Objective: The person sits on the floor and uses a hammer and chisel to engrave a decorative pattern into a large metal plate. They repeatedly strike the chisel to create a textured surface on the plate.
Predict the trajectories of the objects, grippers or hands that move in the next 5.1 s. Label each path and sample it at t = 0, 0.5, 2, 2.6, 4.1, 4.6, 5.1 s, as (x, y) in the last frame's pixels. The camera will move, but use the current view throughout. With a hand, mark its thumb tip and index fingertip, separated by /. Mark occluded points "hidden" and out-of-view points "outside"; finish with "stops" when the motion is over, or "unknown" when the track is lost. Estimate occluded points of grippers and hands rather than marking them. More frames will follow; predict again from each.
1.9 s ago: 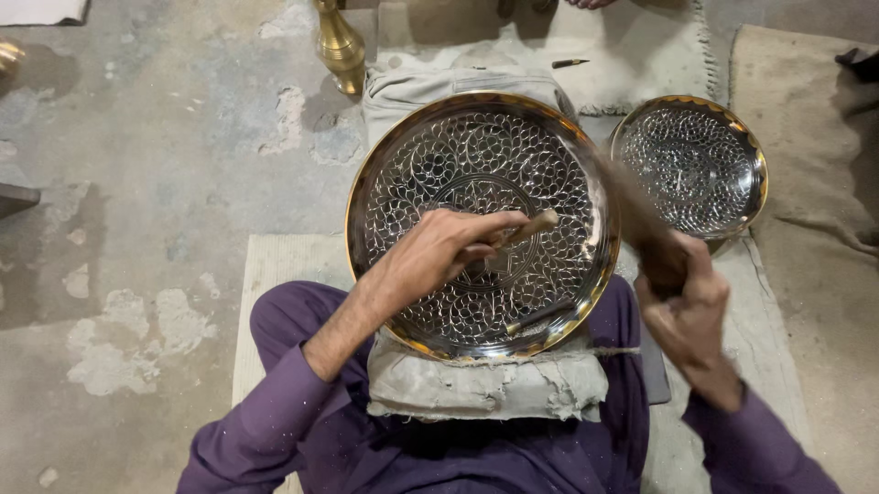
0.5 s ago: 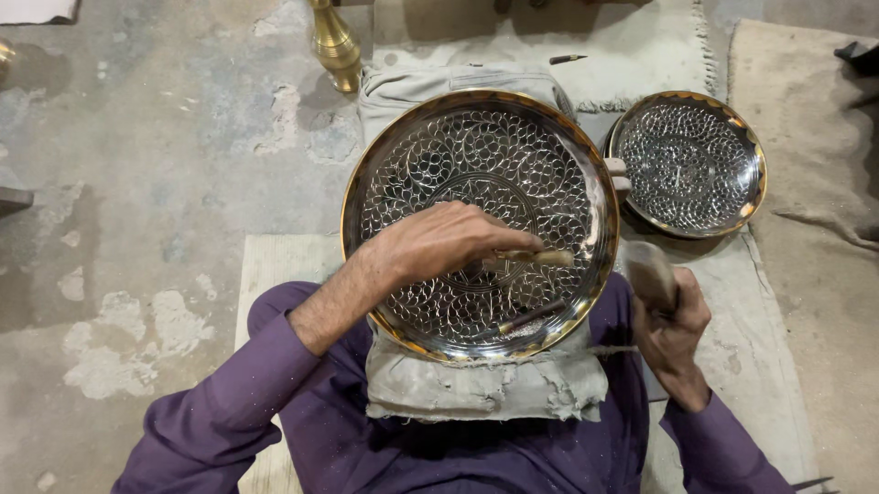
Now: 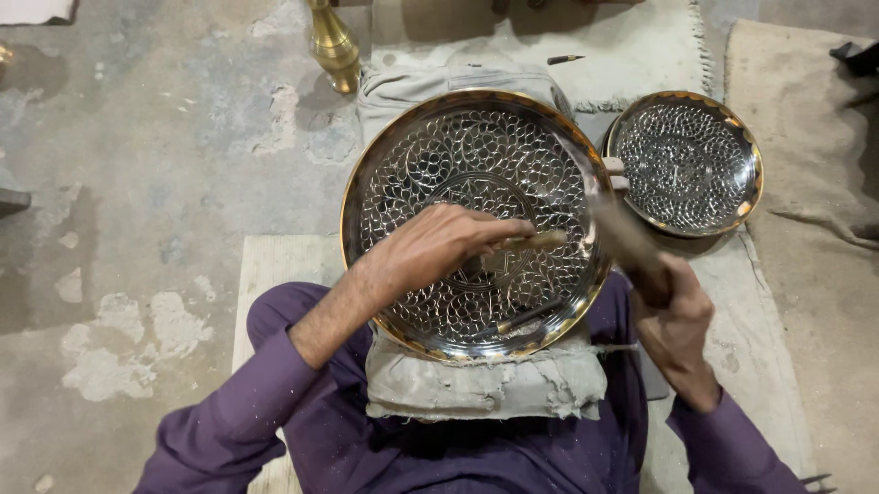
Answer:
long wooden mallet stick: (632, 251) (605, 177) (595, 176) (592, 173) (605, 136) (584, 124) (554, 136)
slim brown engraving chisel: (526, 243) (492, 213) (470, 212) (491, 208) (489, 208) (479, 207) (459, 218)
left hand: (489, 246)/(529, 226) (473, 241)/(488, 190) (475, 234)/(466, 189) (478, 235)/(488, 187) (480, 236)/(489, 190) (481, 232)/(475, 190) (473, 235)/(449, 195)
right hand: (641, 288)/(660, 258) (641, 222)/(659, 168) (648, 184)/(592, 137) (642, 210)/(640, 150) (653, 208)/(653, 130) (628, 186)/(618, 111) (604, 191)/(593, 106)

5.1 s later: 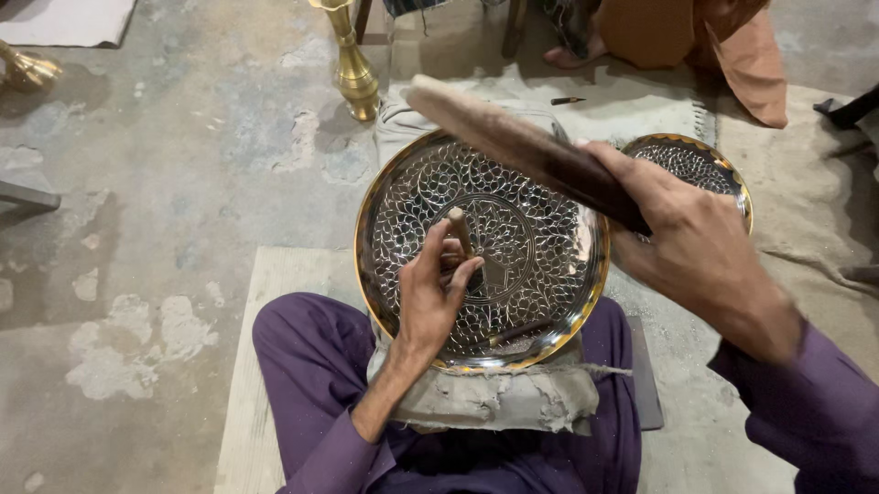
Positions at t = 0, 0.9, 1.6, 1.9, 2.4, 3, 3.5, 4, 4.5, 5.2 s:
long wooden mallet stick: (556, 165) (576, 195) (600, 234) (666, 298) (633, 271) (659, 272) (623, 216) (592, 202) (717, 227) (661, 263)
slim brown engraving chisel: (464, 239) (483, 233) (517, 244) (531, 264) (533, 267) (535, 258) (504, 229) (503, 229) (490, 226) (521, 265)
left hand: (476, 256)/(456, 217) (488, 257)/(479, 218) (493, 266)/(522, 223) (506, 277)/(544, 250) (495, 269)/(541, 251) (497, 259)/(544, 239) (491, 256)/(502, 210) (488, 253)/(501, 212) (484, 253)/(488, 203) (490, 280)/(529, 254)
right hand: (601, 217)/(591, 139) (611, 220)/(591, 162) (645, 264)/(637, 221) (640, 296)/(662, 277) (641, 307)/(657, 275) (636, 294)/(649, 269) (645, 276)/(656, 219) (641, 251)/(626, 195) (647, 304)/(675, 251) (634, 327)/(664, 294)

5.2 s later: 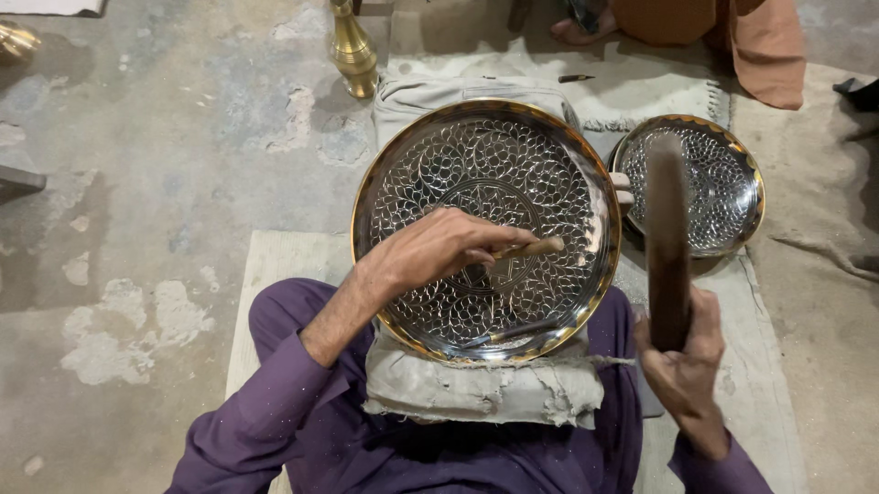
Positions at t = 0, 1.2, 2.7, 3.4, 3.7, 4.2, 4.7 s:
long wooden mallet stick: (669, 250) (585, 202) (584, 209) (593, 231) (607, 240) (649, 261) (607, 282)
slim brown engraving chisel: (525, 251) (495, 224) (505, 227) (519, 238) (524, 246) (528, 255) (533, 273)
left hand: (492, 266)/(532, 240) (482, 253)/(488, 204) (488, 253)/(506, 202) (489, 261)/(524, 215) (489, 258)/(529, 231) (500, 274)/(540, 236) (503, 263)/(547, 256)
right hand: (638, 315)/(670, 282) (632, 265)/(631, 203) (649, 281)/(651, 223) (635, 303)/(645, 258) (635, 313)/(647, 278) (628, 309)/(649, 298) (625, 312)/(638, 290)

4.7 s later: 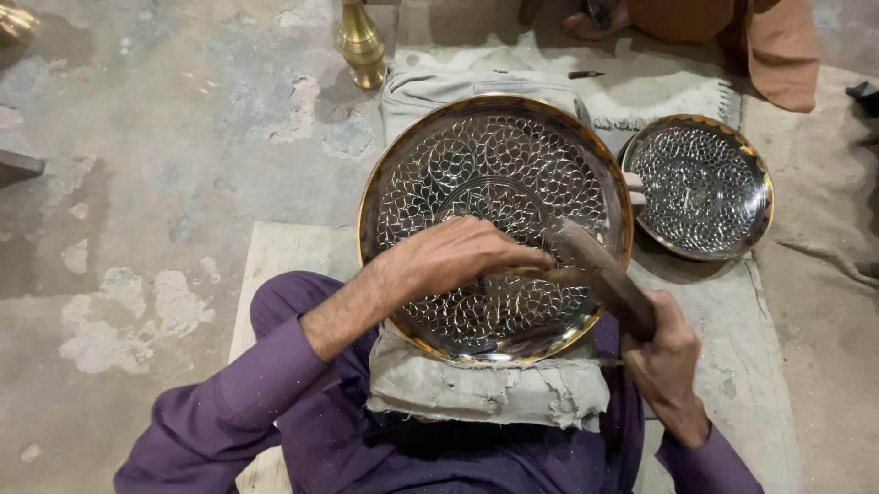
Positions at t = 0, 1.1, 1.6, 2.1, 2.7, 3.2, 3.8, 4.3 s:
long wooden mallet stick: (611, 283) (660, 279) (710, 261) (612, 154) (576, 175) (599, 177) (603, 186) (628, 161)
slim brown engraving chisel: (538, 273) (532, 242) (483, 219) (477, 225) (491, 221) (506, 221) (505, 224) (486, 218)
left hand: (508, 262)/(553, 256) (497, 240)/(552, 242) (492, 245)/(476, 199) (490, 241)/(475, 206) (499, 243)/(492, 211) (497, 249)/(502, 203) (501, 252)/(501, 205) (489, 238)/(484, 198)
right hand: (628, 313)/(642, 292) (641, 310)/(658, 289) (588, 339)/(603, 316) (636, 253)/(673, 172) (627, 222)/(608, 150) (655, 238)/(647, 166) (648, 242)/(647, 168) (677, 235)/(677, 155)

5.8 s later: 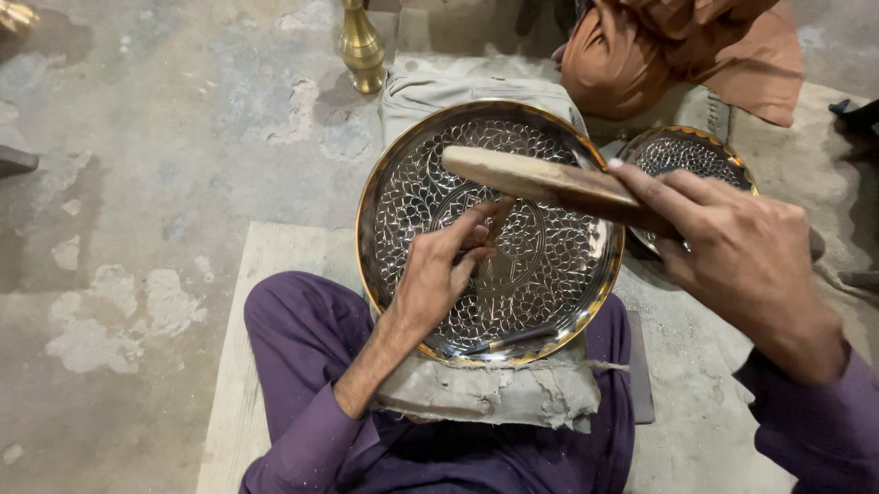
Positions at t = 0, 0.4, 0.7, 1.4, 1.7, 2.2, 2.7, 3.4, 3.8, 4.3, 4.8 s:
long wooden mallet stick: (611, 199) (601, 152) (590, 189) (556, 196) (533, 196) (537, 193) (555, 209) (630, 214) (614, 201) (593, 202) (568, 174)
slim brown engraving chisel: (494, 228) (492, 223) (487, 224) (457, 245) (450, 250) (453, 247) (438, 247) (486, 221) (500, 230) (499, 230) (480, 230)
left hand: (486, 248)/(496, 203) (487, 244)/(492, 206) (484, 249)/(486, 205) (475, 254)/(460, 236) (473, 258)/(457, 254) (475, 259)/(458, 240) (459, 244)/(447, 229) (481, 252)/(486, 202) (480, 259)/(498, 208) (482, 254)/(502, 211) (480, 256)/(476, 211)
right hand: (657, 235)/(622, 166) (639, 222)/(623, 151) (626, 222)/(605, 151) (615, 194)/(547, 150) (597, 181)/(531, 152) (601, 184)/(541, 156) (620, 222)/(590, 184) (616, 306)/(628, 259) (628, 269)/(650, 206) (635, 250)/(641, 181) (622, 221)/(611, 153)

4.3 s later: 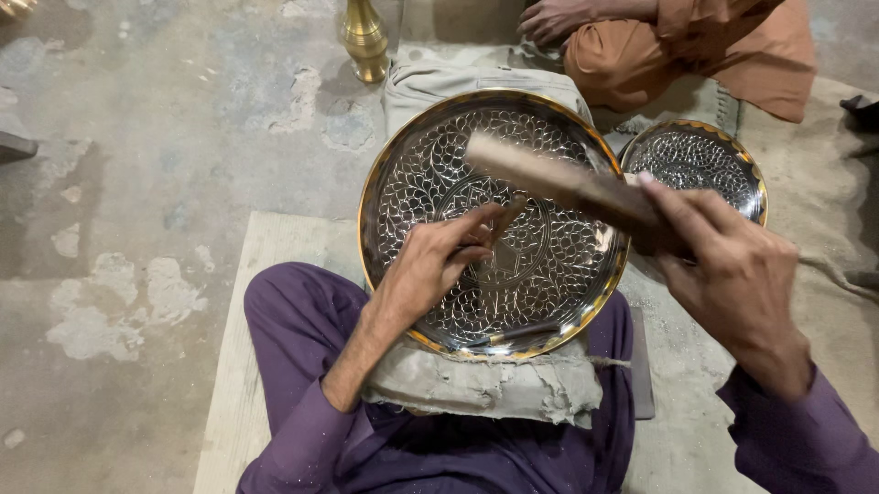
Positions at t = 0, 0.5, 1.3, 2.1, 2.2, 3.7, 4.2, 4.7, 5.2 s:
long wooden mallet stick: (597, 196) (573, 168) (538, 151) (572, 158) (588, 211) (663, 223) (700, 268) (675, 268) (639, 259)
slim brown engraving chisel: (501, 224) (482, 223) (462, 229) (485, 235) (486, 241) (532, 246) (541, 265) (538, 258) (534, 255)
left hand: (484, 248)/(505, 204) (482, 250)/(478, 204) (475, 250)/(454, 209) (475, 261)/(478, 220) (476, 262)/(483, 223) (499, 270)/(538, 224) (504, 274)/(551, 246) (488, 266)/(544, 234) (494, 274)/(537, 234)
right hand: (639, 246)/(647, 176) (626, 216)/(618, 147) (607, 199)/(573, 131) (623, 221)/(612, 146) (621, 235)/(606, 169) (641, 283)/(653, 233) (633, 311)/(649, 286) (626, 311)/(645, 277) (629, 304)/(638, 272)

